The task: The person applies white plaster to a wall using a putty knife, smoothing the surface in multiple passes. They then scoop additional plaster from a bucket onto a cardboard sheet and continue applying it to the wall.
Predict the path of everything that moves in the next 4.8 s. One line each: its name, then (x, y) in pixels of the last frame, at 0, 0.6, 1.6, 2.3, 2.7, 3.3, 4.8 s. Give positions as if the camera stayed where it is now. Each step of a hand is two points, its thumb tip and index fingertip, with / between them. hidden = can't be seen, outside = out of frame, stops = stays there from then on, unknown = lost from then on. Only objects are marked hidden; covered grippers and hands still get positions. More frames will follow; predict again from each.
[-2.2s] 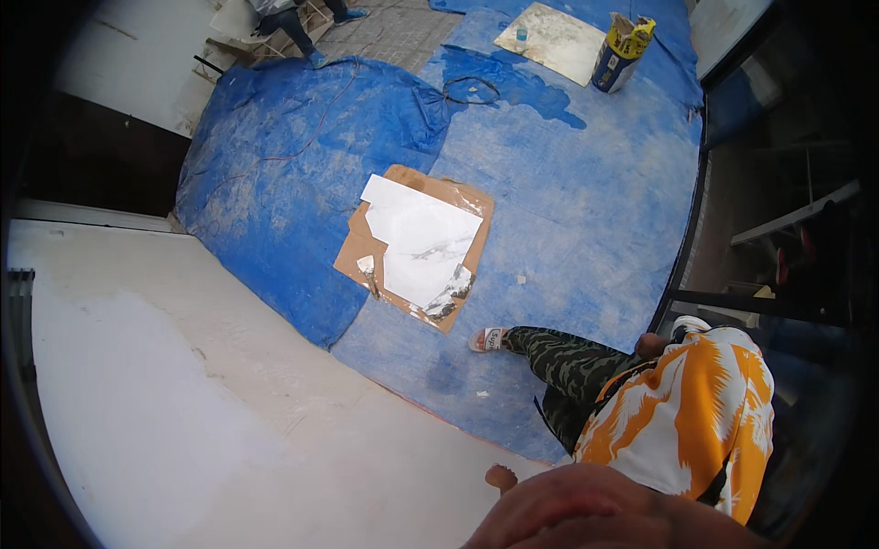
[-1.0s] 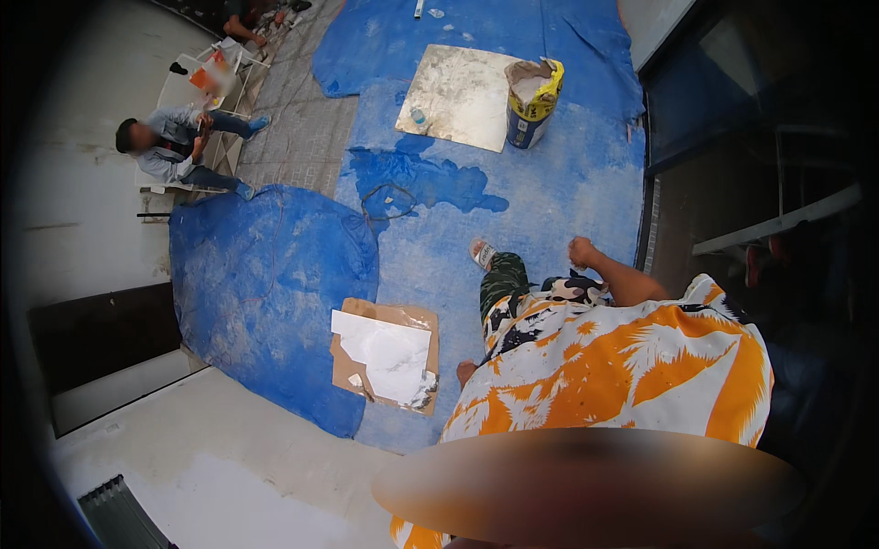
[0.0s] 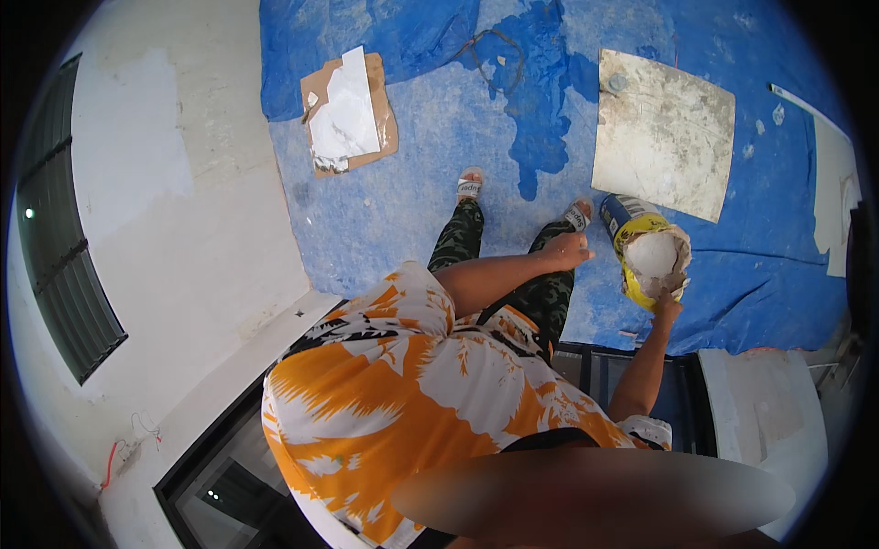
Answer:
yellow and blue bag of plaster powder: (646, 250) (638, 270) (625, 250) (502, 191) (407, 159) (375, 152) (316, 152)
left hand: (593, 270)/(578, 264) (659, 239)/(646, 228) (638, 220)/(628, 218) (389, 195)/(389, 204) (309, 192)/(313, 198) (298, 177)/(301, 183) (268, 156)/(272, 151)
right hand: (664, 301)/(672, 309) (673, 279)/(673, 287) (680, 278)/(679, 281) (475, 193)/(480, 190) (359, 160)/(366, 156) (319, 156)/(334, 139) (258, 162)/(261, 161)

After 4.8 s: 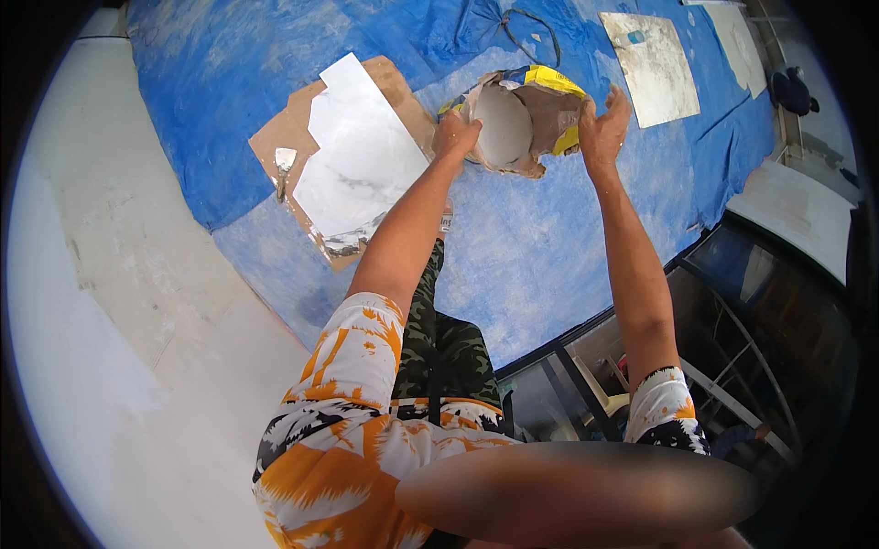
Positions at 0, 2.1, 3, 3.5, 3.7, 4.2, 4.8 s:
yellow and blue bag of plaster powder: (514, 121) (451, 249) (471, 157) (497, 127) stops
left hand: (482, 121)/(459, 120) (460, 255)/(462, 239) (233, 337)/(224, 317) (273, 207)/(265, 203) (278, 215)/(274, 210) (248, 203)/(261, 200) (257, 202)/(264, 197)
right hand: (581, 106)/(610, 97) (534, 211)/(538, 207) (421, 245)/(428, 243) (296, 229)/(301, 226) (271, 214)/(274, 209) (278, 207)/(279, 199) (283, 205)/(283, 197)

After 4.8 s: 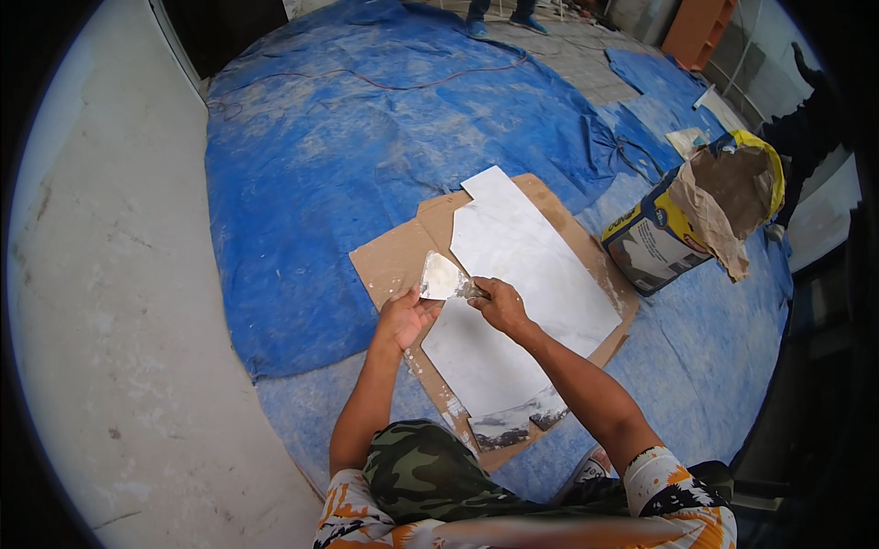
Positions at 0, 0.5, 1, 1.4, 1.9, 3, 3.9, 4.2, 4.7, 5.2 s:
metal putty knife: (450, 281) (485, 243) (605, 194) (739, 198) hidden (735, 186) (697, 217) (588, 285) (557, 289) (581, 298)
left hand: (415, 285)/(426, 281) (427, 279)/(420, 287) (435, 286)/(429, 285) (555, 289)/(540, 266) (747, 455)/(747, 415) (696, 468)/(715, 426) (663, 403)/(660, 361) (625, 391)/(616, 347) (606, 371)/(608, 329) (640, 357)/(647, 308)
right hand: (474, 302)/(473, 287) (497, 271)/(506, 260) (680, 239)/(679, 214) (794, 227)/(792, 222) (758, 222)/(754, 215) (782, 229)/(783, 224) (748, 262)/(747, 251) (641, 311)/(641, 300) (607, 293)/(606, 291) (633, 322)/(629, 315)

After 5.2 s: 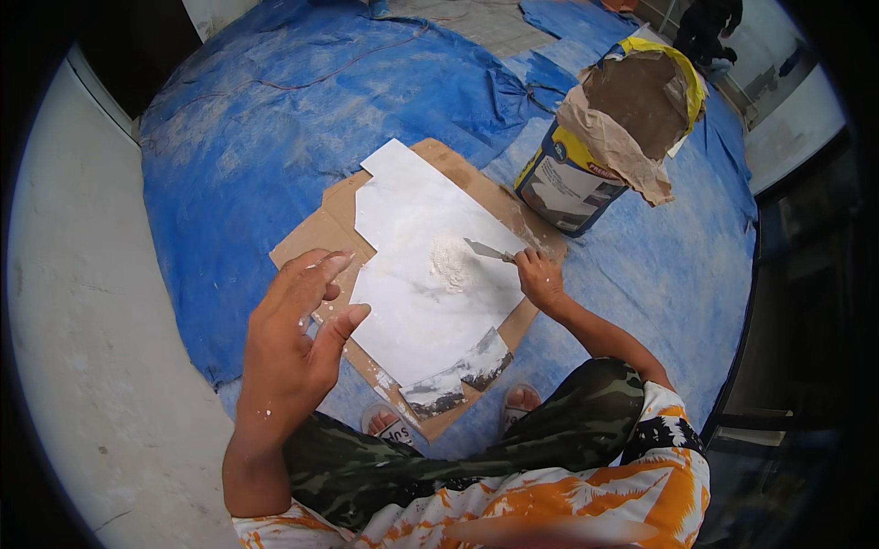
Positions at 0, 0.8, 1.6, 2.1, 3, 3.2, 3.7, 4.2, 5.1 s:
metal putty knife: (493, 253) hidden hidden hidden (665, 98) (682, 103) (663, 100) (487, 251) (603, 142)
left hand: (361, 312)/(347, 256) (500, 287)/(491, 228) (502, 293)/(498, 233) (532, 325)/(521, 267) (504, 361)/(473, 314) (504, 373)/(475, 316) (430, 400)/(415, 341) (364, 396)/(348, 350) (381, 302)/(359, 265)
right hand: (527, 269)/(520, 262) (669, 120)/(668, 118) (678, 129)/(674, 127) (667, 129)/(666, 128) (681, 118)/(680, 114) (699, 124)/(695, 121) (687, 129)/(686, 125) (515, 261)/(515, 250) (641, 164)/(637, 161)

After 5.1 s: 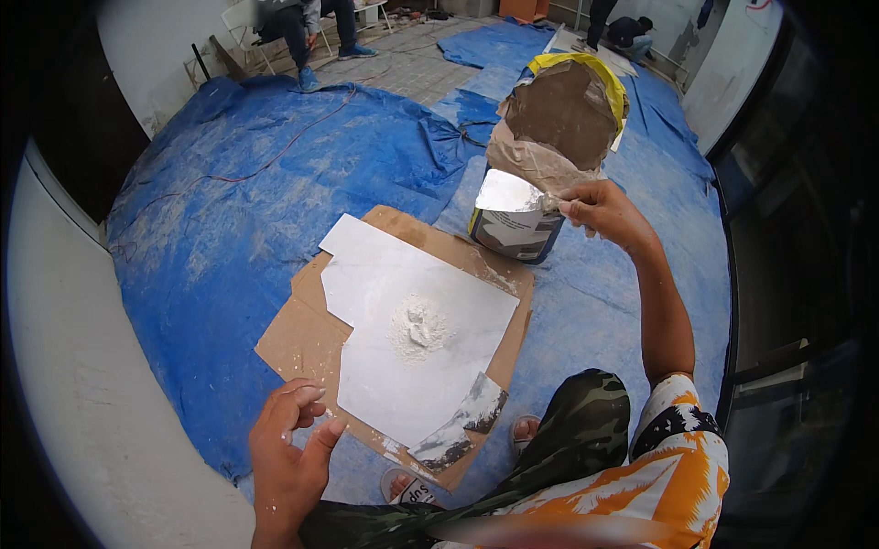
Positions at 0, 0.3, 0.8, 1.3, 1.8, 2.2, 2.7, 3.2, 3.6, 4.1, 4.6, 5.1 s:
metal putty knife: (522, 198) (575, 132) (568, 129) (561, 126) (555, 124) (584, 119) (592, 122) (439, 320) (404, 326) (579, 131) (576, 126) (574, 123)
left hand: (341, 421)/(318, 394) (399, 398)/(372, 365) (393, 377)/(367, 346) (371, 376)/(346, 343) (408, 406)/(381, 367) (388, 455)/(363, 413) (408, 448)/(379, 410) (333, 443)/(305, 410) (302, 437)/(278, 402) (348, 399)/(320, 361) (413, 408)/(385, 373) (387, 416)/(362, 386)
right hand: (563, 210)/(560, 205) (596, 128)/(596, 125) (587, 142)/(582, 137) (564, 144)/(568, 138) (576, 132)/(580, 132) (604, 134)/(607, 137) (623, 143)/(620, 144) (465, 320)/(466, 310) (416, 309)/(417, 305) (611, 156)/(611, 153) (597, 147)/(590, 142) (583, 149)/(583, 142)

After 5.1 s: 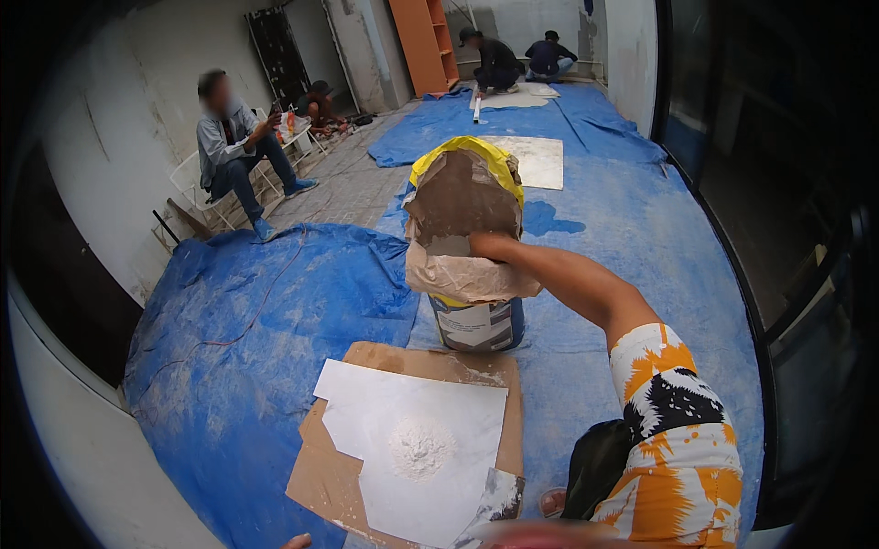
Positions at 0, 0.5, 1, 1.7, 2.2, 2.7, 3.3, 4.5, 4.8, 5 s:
metal putty knife: (445, 247) (452, 234) (467, 259) (443, 249) (394, 438) (380, 471) (456, 392) (423, 374) (421, 383) (411, 382)
left hand: outside/(309, 537) outside/(299, 537) outside outside outside outside outside/(282, 539) outside/(287, 546) outside outside
right hand: (477, 254)/(478, 243) (471, 247)/(474, 239) (494, 269)/(493, 263) (475, 266)/(481, 257) (418, 443)/(420, 430) (378, 452)/(378, 449) (469, 391)/(468, 384) (418, 359)/(417, 355) (410, 366)/(409, 363) (407, 369)/(405, 366)

